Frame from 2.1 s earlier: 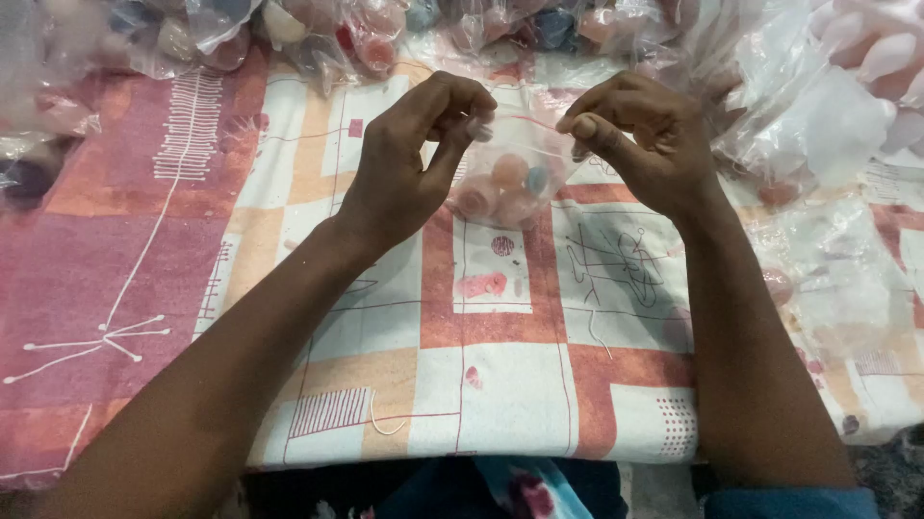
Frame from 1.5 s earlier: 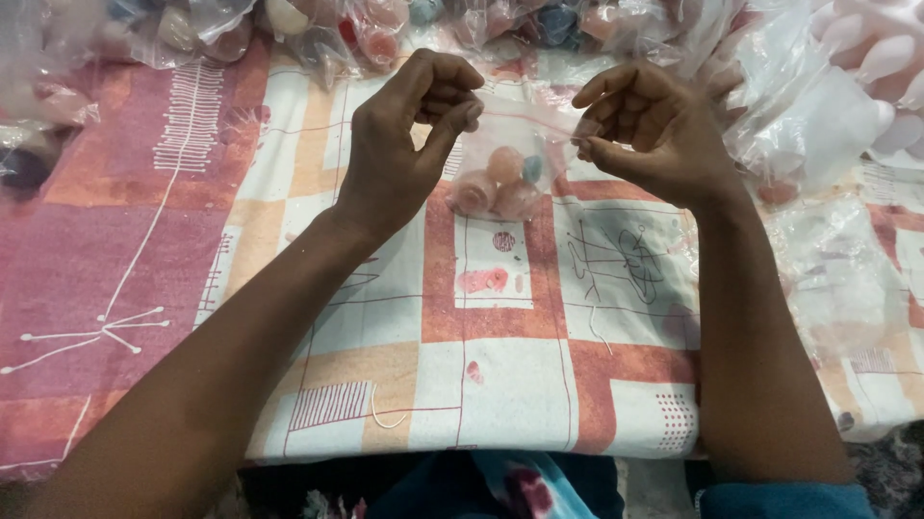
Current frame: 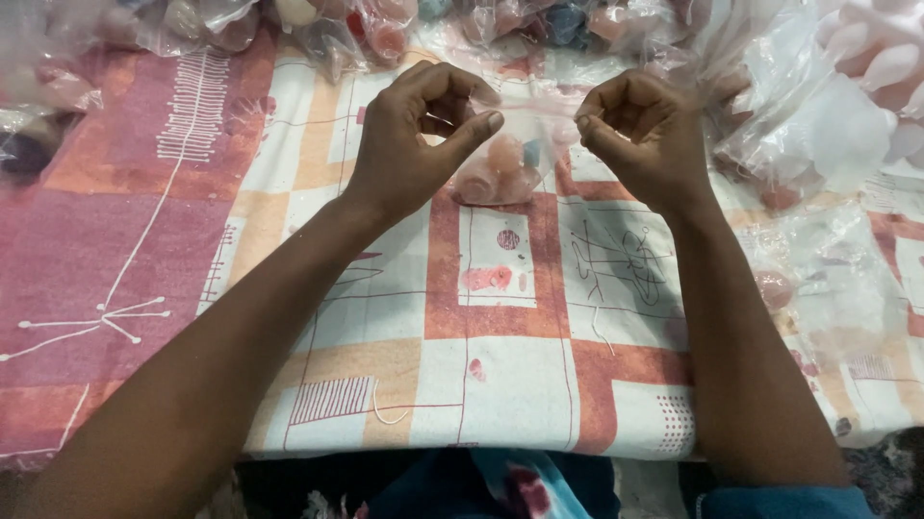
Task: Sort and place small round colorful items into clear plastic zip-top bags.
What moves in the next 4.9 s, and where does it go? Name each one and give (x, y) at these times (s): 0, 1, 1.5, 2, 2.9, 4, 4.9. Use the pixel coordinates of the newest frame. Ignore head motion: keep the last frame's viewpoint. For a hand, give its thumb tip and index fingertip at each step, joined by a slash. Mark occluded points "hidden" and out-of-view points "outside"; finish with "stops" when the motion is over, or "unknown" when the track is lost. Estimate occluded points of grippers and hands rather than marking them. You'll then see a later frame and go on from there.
zip bag with peach and blue round items: (505, 151) (507, 166) (508, 175) (511, 165) (508, 176) (508, 176) (505, 169)
left hand: (496, 120)/(483, 107) (512, 142)/(499, 128) (520, 147)/(507, 131) (507, 145)/(494, 123) (508, 132)/(501, 136) (519, 147)/(516, 134) (508, 138)/(502, 134)
right hand: (583, 122)/(592, 119) (548, 143)/(552, 134) (531, 146)/(544, 135) (549, 130)/(550, 124) (538, 147)/(537, 138) (556, 149)/(565, 139) (550, 138)/(566, 132)

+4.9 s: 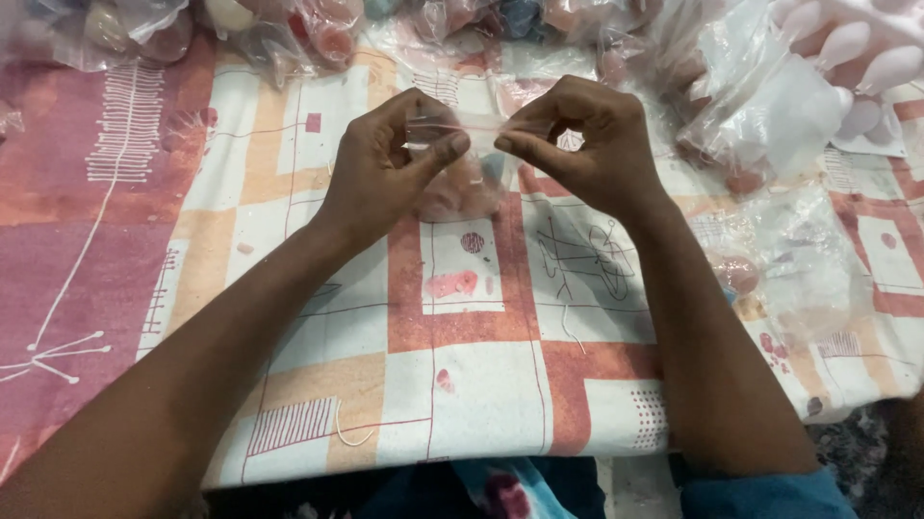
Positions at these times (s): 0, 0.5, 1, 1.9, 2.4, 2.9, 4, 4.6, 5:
zip bag with peach and blue round items: (462, 173) (463, 179) (472, 180) (449, 193) (448, 194) outside hidden hidden hidden
left hand: (461, 142)/(456, 138) (443, 127)/(455, 121) (465, 152)/(459, 141) (459, 146)/(449, 135) (446, 146)/(431, 140) outside (29, 492)/(13, 465) (520, 210)/(520, 202) (492, 224)/(490, 217)
right hand: (506, 140)/(522, 133) (508, 150)/(504, 136) (525, 122)/(511, 144) (481, 156)/(481, 142) (486, 151)/(490, 136) (102, 471)/(69, 448) (86, 366)/(176, 349) (609, 111)/(636, 70) (595, 102)/(639, 41)

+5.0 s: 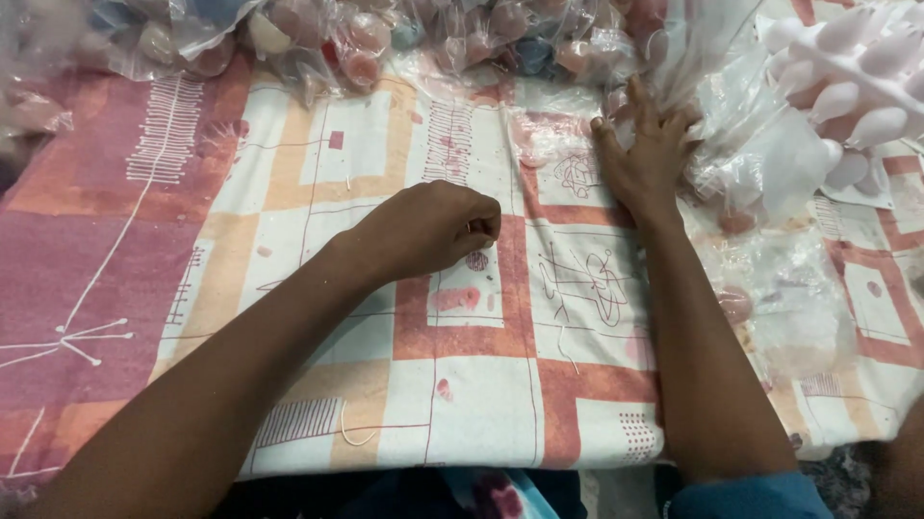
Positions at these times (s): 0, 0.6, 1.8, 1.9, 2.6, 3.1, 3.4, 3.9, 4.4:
zip bag with pink round items: (624, 95) (582, 92) (520, 161) (498, 161) (527, 189) (509, 201) (513, 198) (507, 190) (530, 190)
left hand: (486, 242)/(484, 235) (477, 145)/(478, 141) (465, 139)/(465, 122) (444, 115)/(441, 104) (508, 189)/(503, 143) (515, 184)/(517, 163) (512, 178)/(507, 157) (537, 209)/(514, 132) (497, 178)/(483, 181)
right hand: (592, 132)/(635, 77) (583, 123)/(598, 116) (601, 117)/(585, 121) (573, 140)/(550, 142) (583, 182)/(590, 184) (577, 188)/(584, 176) (573, 191)/(560, 162) (533, 209)/(553, 193) (563, 150)/(585, 150)

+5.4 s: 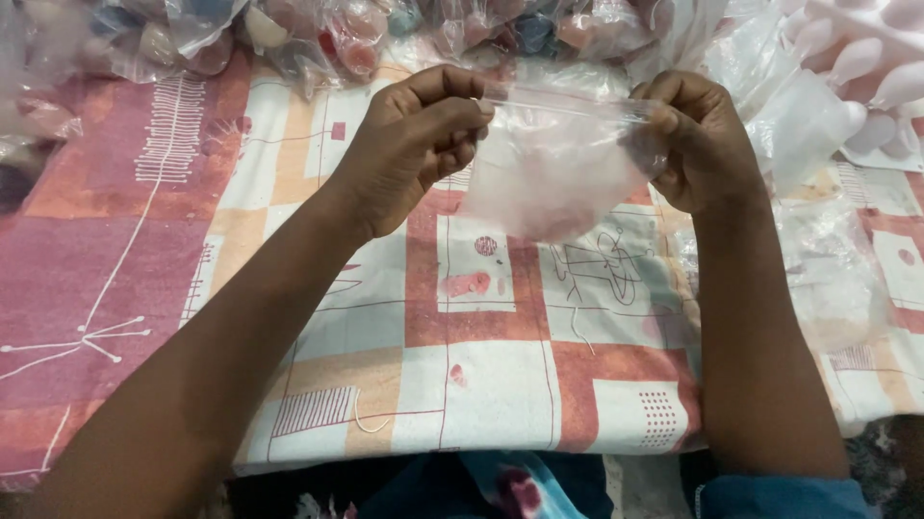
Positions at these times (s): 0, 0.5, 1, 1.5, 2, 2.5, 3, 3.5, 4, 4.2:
zip bag with pink round items: (556, 166) (526, 161) (519, 157) (518, 155) (516, 158) (516, 163) (515, 168) (514, 171) (515, 177) (512, 179)
left hand: (480, 110)/(487, 94) (471, 98)/(465, 97) (458, 93)/(453, 92) (462, 94)/(453, 95) (471, 101)/(461, 99) (475, 104)/(461, 103) (485, 118)/(476, 117) (494, 122)/(482, 121) (502, 131)/(492, 121) (501, 131)/(491, 124)
right hand: (666, 112)/(663, 134) (606, 108)/(606, 76) (605, 104)/(608, 99) (604, 103)/(609, 98) (595, 104)/(603, 101) (587, 111)/(594, 102) (576, 115)/(579, 108) (566, 122)/(574, 129) (557, 125)/(559, 124) (552, 133)/(561, 134)

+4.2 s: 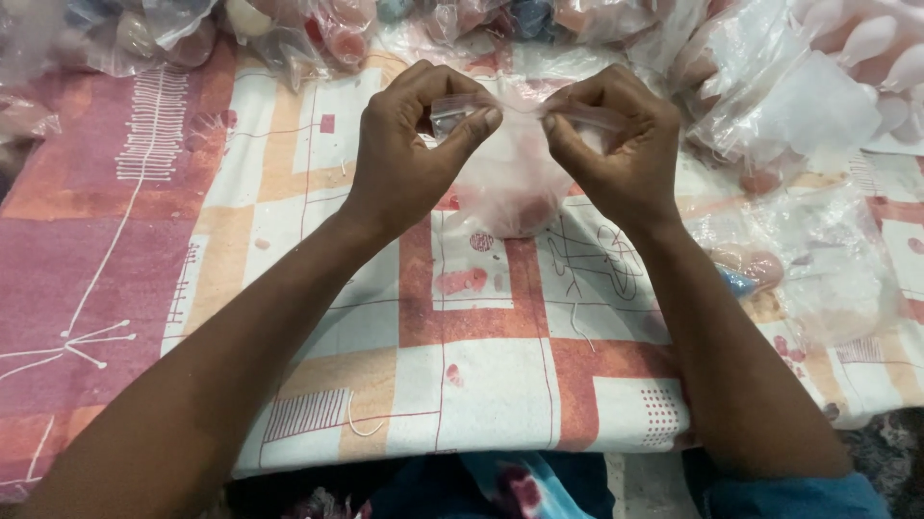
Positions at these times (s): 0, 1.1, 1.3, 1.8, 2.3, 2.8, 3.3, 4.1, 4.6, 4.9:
zip bag with pink round items: (508, 170) (506, 187) (503, 185) (501, 176) (498, 175) (483, 154) (492, 178) (492, 214) (506, 150) (713, 113)
left hand: (496, 120)/(485, 113) (507, 143)/(494, 130) (506, 142)/(493, 121) (499, 128)/(484, 123) (494, 123)/(483, 107) (436, 80)/(444, 71) (481, 126)/(477, 109) (472, 142)/(480, 133) (475, 97)/(482, 60) (428, 101)/(430, 78)
right hand: (550, 122)/(560, 123) (532, 144)/(534, 134) (534, 141)/(536, 130) (538, 129)/(545, 116) (547, 123)/(553, 115) (570, 105)/(560, 94) (534, 166)/(527, 133) (532, 151)/(526, 133) (542, 181)/(521, 174) (739, 102)/(723, 141)

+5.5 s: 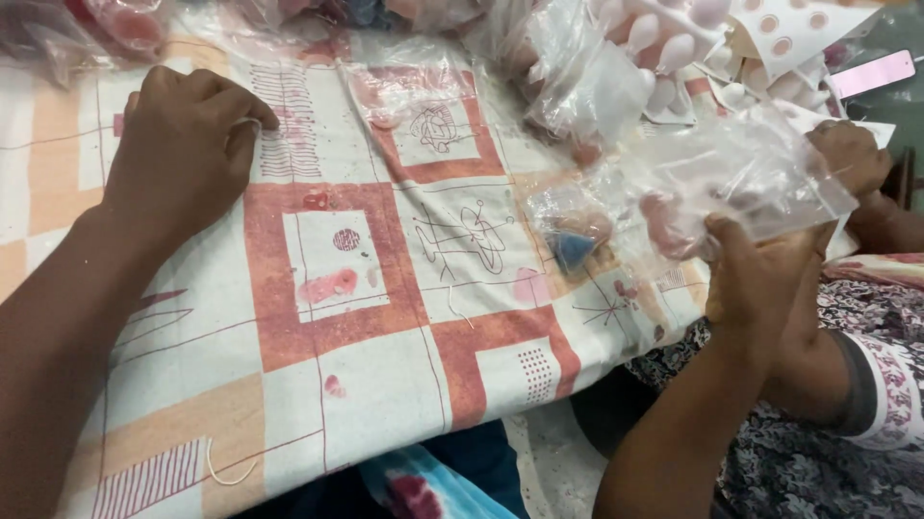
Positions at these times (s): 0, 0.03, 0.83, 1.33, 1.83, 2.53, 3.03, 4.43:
zip bag with pink round items: (736, 185) (736, 191) (592, 212) stops
zip bag with red, peach and white round items: hidden hidden hidden (509, 17) (317, 105) (348, 99) (325, 130) (326, 120)
left hand: (248, 125)/(259, 132) (248, 125)/(259, 132) (252, 128)/(266, 127) (252, 119)/(266, 116) (253, 74)/(264, 79) (296, 97)/(290, 97) (282, 84)/(296, 78) (295, 67)/(283, 40)
right hand: (718, 224)/(815, 178) (714, 232)/(814, 186) (526, 228)/(554, 175) (513, 47)/outside (359, 69)/(366, 68) (449, 11)/(355, 51) (388, 64)/(373, 42) (377, 59)/(373, 49)

